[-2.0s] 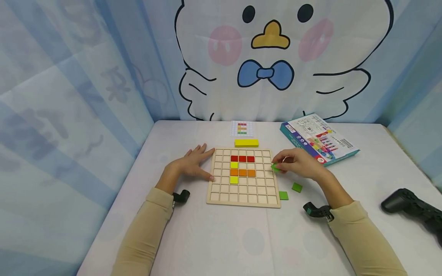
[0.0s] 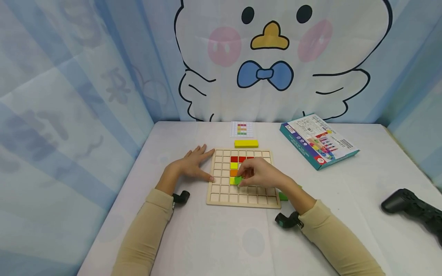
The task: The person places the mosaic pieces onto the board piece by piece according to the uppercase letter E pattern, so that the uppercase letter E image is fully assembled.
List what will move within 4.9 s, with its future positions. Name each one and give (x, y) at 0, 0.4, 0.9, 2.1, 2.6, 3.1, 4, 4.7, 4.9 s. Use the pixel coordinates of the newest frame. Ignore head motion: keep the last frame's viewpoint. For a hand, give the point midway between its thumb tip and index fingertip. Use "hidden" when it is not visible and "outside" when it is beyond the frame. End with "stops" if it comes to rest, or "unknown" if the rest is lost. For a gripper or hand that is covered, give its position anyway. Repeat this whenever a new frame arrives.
green square tile: (238, 181) (236, 184) (234, 189) stops
green square tile: (297, 188) (297, 188) (297, 188) (297, 188) (297, 188) (297, 188) (295, 187) (290, 181) (289, 180)
right hand: (239, 181) (237, 185) (235, 190) (243, 176) (260, 169) (278, 175) (294, 188) (290, 181) (289, 180)

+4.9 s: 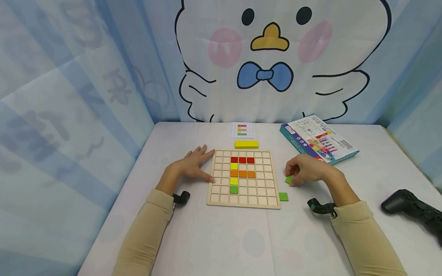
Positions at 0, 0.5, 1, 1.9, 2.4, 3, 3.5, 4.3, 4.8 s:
green square tile: (289, 180) (285, 176) (272, 164) (250, 169) (246, 177) (245, 184) (245, 189) stops
right hand: (289, 180) (285, 174) (273, 162) (253, 169) (249, 177) (246, 184) (246, 190) (244, 191) (251, 185)

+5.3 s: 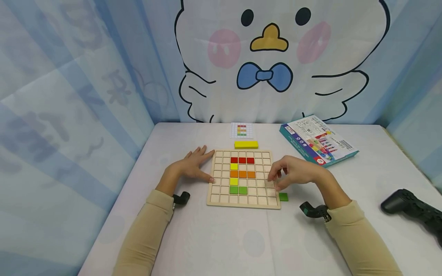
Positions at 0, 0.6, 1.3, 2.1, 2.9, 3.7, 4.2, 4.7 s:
green square tile: (284, 197) (283, 197) (283, 191) (282, 183) (276, 169) (260, 174) (254, 188) hidden
right hand: (272, 185) (284, 194) (284, 190) (283, 184) (276, 167) (261, 174) (255, 188) unknown

